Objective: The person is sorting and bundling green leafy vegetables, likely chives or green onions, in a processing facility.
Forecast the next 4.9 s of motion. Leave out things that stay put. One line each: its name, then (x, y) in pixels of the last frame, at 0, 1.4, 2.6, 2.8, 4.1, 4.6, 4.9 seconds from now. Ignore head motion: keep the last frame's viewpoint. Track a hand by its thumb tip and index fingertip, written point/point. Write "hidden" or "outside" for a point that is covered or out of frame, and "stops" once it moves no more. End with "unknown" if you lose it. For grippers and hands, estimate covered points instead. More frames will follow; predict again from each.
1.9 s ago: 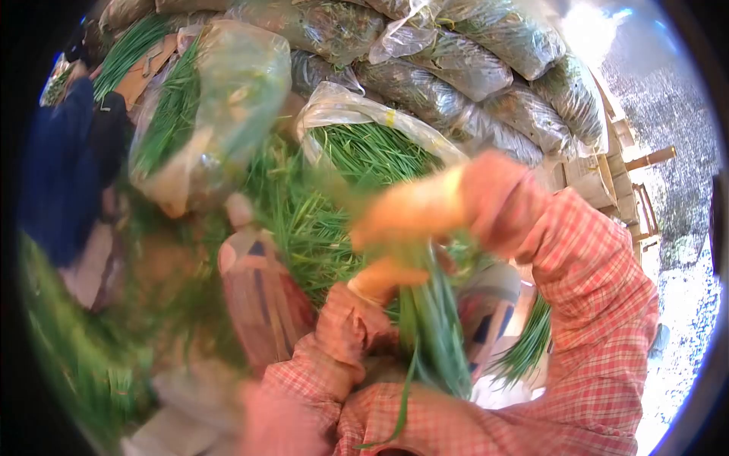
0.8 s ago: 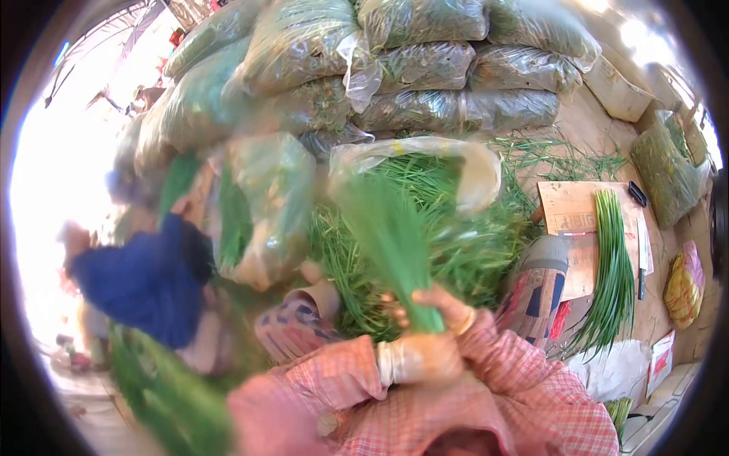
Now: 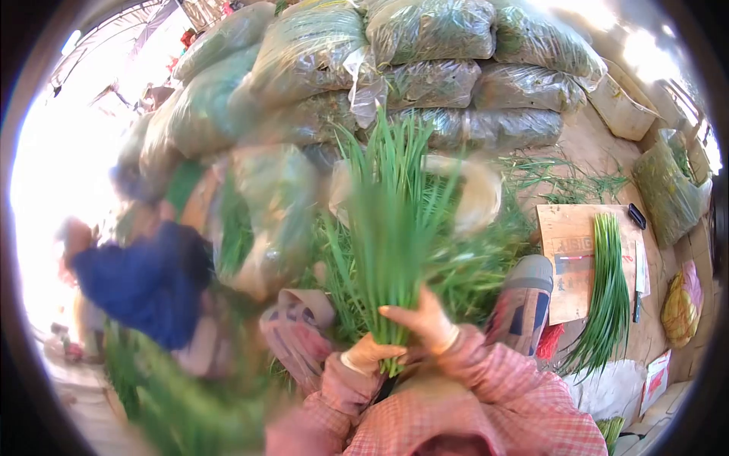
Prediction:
bunch of green chives: (390, 245) (370, 286) (383, 261) (384, 261) (641, 323) (613, 272) (599, 267)
left hand: (404, 353)/(413, 325) (381, 365)/(399, 352) (396, 358)/(404, 338) (396, 354)/(400, 332) (529, 368)/(547, 363) (513, 190)/(546, 187) (499, 254)/(513, 220)
right hand: (389, 310)/(389, 277) (451, 249)/(449, 252) (383, 346)/(380, 327) (389, 346)/(376, 327) (557, 347)/(554, 328) (622, 256)/(639, 229) (602, 244)/(624, 224)

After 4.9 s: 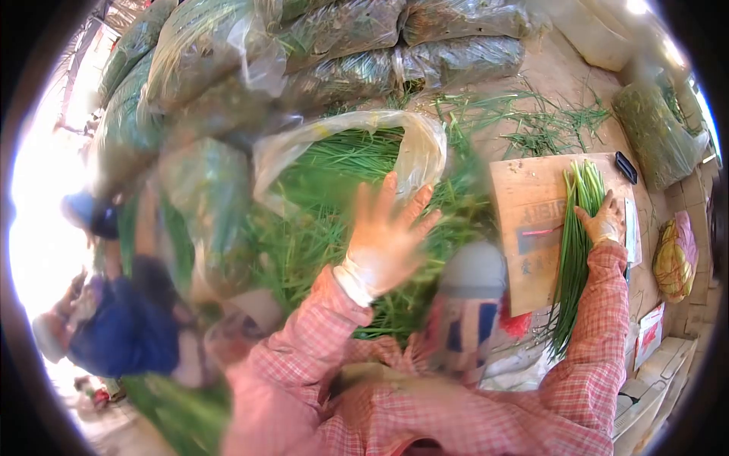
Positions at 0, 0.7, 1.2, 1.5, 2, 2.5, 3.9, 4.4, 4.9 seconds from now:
bunch of green chives: (579, 245) (491, 283) hidden hidden hidden hidden hidden hidden hidden
bunch of green chives: hidden hidden hidden hidden hidden (364, 158) (304, 174) (247, 175) (281, 221)
left hand: (422, 260)/(438, 213) (345, 294)/(343, 268) (336, 223)/(329, 209) (399, 225)/(399, 209) (398, 221)/(400, 206) (400, 222)/(401, 205) (301, 195)/(326, 183) (274, 204)/(294, 181) (299, 248)/(311, 241)
right hand: (582, 211)/(613, 187) (297, 305)/(296, 282) (334, 196)/(329, 186) (409, 154)/(412, 152) (393, 176)/(394, 143) (398, 156)/(397, 143) (372, 171)/(374, 165) (364, 179)/(370, 176) (318, 222)/(337, 210)

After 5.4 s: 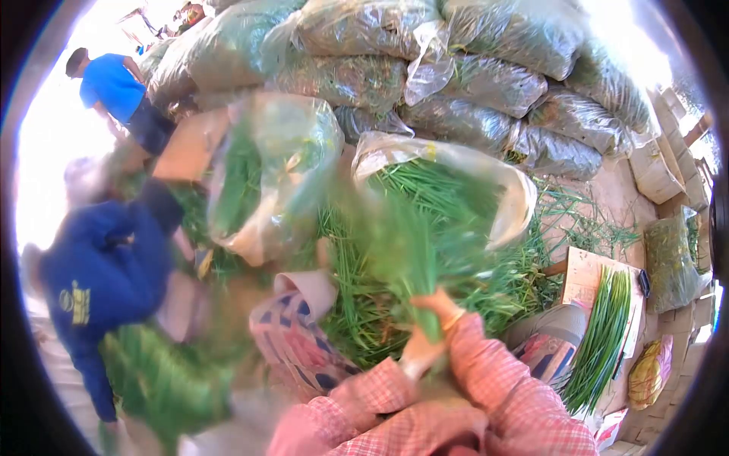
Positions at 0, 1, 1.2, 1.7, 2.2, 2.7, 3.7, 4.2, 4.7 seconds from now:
bunch of green chives: (408, 251) (435, 293) (447, 312) (497, 303) (505, 287) (485, 315) (482, 327) (454, 322) (445, 313)
left hand: (451, 337)/(434, 315) (421, 325)/(409, 290) (402, 310)/(405, 301) (174, 209)/(173, 206) (416, 308)/(408, 286) (440, 317)/(438, 296) (297, 294)/(300, 266) (429, 379)/(432, 377) (297, 304)/(298, 295)
right hand: (412, 300)/(412, 281) (440, 377)/(436, 333) (445, 374)/(440, 334) (504, 384)/(484, 348) (509, 377)/(514, 325) (487, 403)/(487, 349) (483, 395)/(485, 349) (462, 385)/(455, 347) (480, 373)/(466, 350)

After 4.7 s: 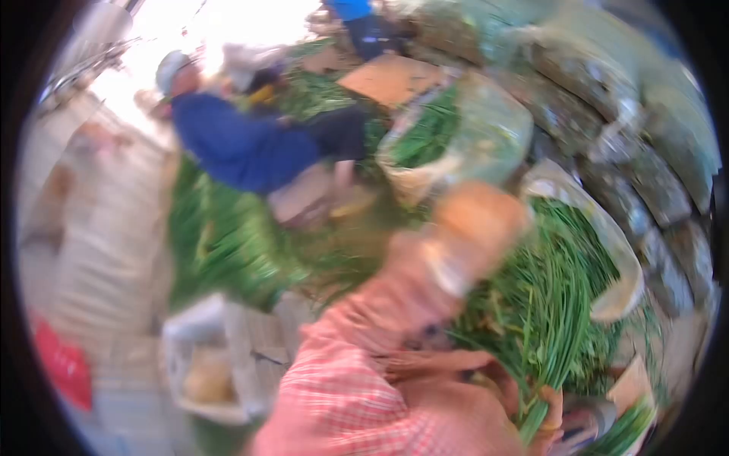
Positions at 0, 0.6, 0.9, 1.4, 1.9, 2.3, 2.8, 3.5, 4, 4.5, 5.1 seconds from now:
bunch of green chives: (552, 325) (534, 331) (525, 304) (521, 290) (469, 262) (408, 257) (430, 264) (462, 279) (443, 268) (433, 274) (433, 277)
left hand: (502, 233)/(509, 226) (540, 314)/(550, 308) (533, 255)/(549, 254) (522, 209)/(528, 228) (373, 159)/(377, 181) (307, 239)/(314, 242) (310, 251)/(321, 257) (358, 248)/(365, 256) (370, 290)/(370, 283) (352, 284)/(356, 282) (356, 284)/(362, 280)
right hand: (546, 390)/(544, 367) (513, 389)/(534, 355) (499, 390)/(528, 352) (528, 359)/(542, 311) (592, 322)/(586, 322) (577, 351)/(600, 329) (508, 265)/(507, 255) (576, 268)/(578, 264) (595, 375)/(603, 368) (450, 304)/(446, 305) (634, 360)/(623, 368)

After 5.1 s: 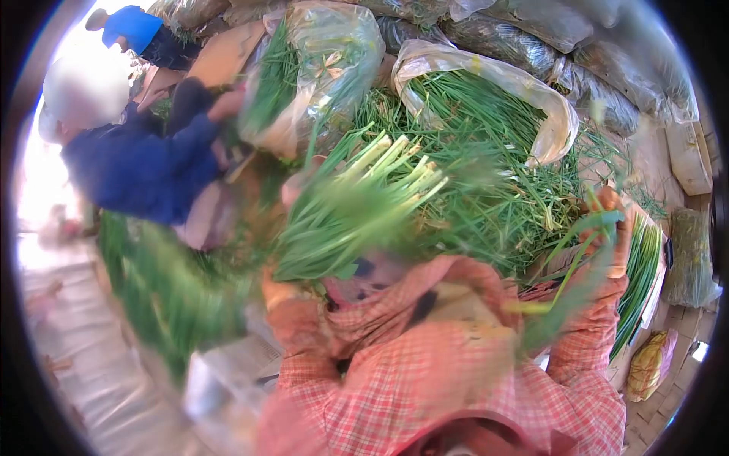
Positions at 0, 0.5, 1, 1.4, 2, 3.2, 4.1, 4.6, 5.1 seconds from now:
bunch of green chives: (347, 211) (344, 213) (371, 224) (356, 253) (348, 267) (332, 256) (521, 240) (537, 244) (642, 252)
left hand: (279, 263)/(282, 255) (287, 257)/(293, 252) (297, 256)/(303, 250) (271, 270)/(275, 259) (267, 266)/(273, 265) (232, 238)/(236, 251) (507, 362)/(513, 356) (520, 373)/(522, 365) (506, 349)/(550, 307)
right hand: (617, 195)/(608, 208) (395, 236)/(407, 201) (451, 275)/(447, 266) (585, 224)/(586, 214) (415, 251)/(411, 250) (418, 149)/(411, 121) (576, 190)/(493, 155) (570, 244)/(533, 226) (642, 287)/(630, 229)

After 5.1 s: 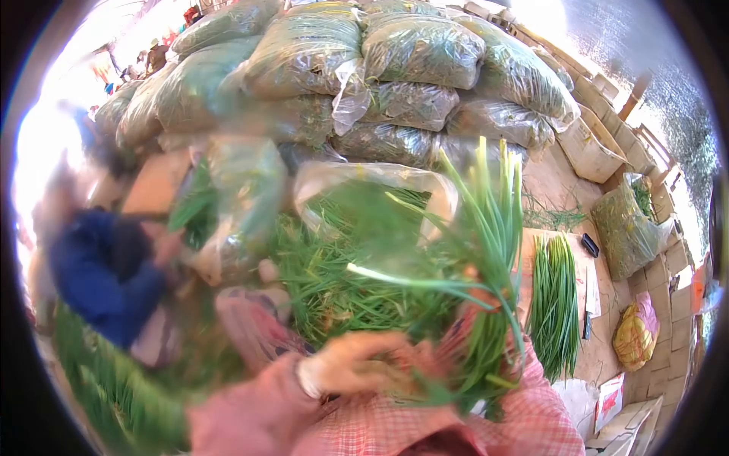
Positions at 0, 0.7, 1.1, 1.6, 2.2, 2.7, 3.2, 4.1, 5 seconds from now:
bunch of green chives: (492, 268) (407, 306) (388, 308) (377, 316) (296, 174) (398, 243) (355, 242) (306, 355) (532, 218)
left hand: (391, 383)/(409, 341) (383, 266)/(388, 240) (379, 279)/(397, 267) (374, 293)/(393, 275) (358, 218)/(358, 212) (391, 382)/(405, 368) (344, 353)/(343, 337) (246, 418)/(240, 395) (422, 190)/(457, 182)
right hand: (505, 293)/(473, 257) (410, 337)/(407, 299) (436, 309)/(437, 293) (325, 265)/(323, 266) (412, 239)/(369, 260) (386, 288)/(380, 270) (341, 297)/(341, 274) (466, 251)/(461, 244) (428, 253)/(454, 143)

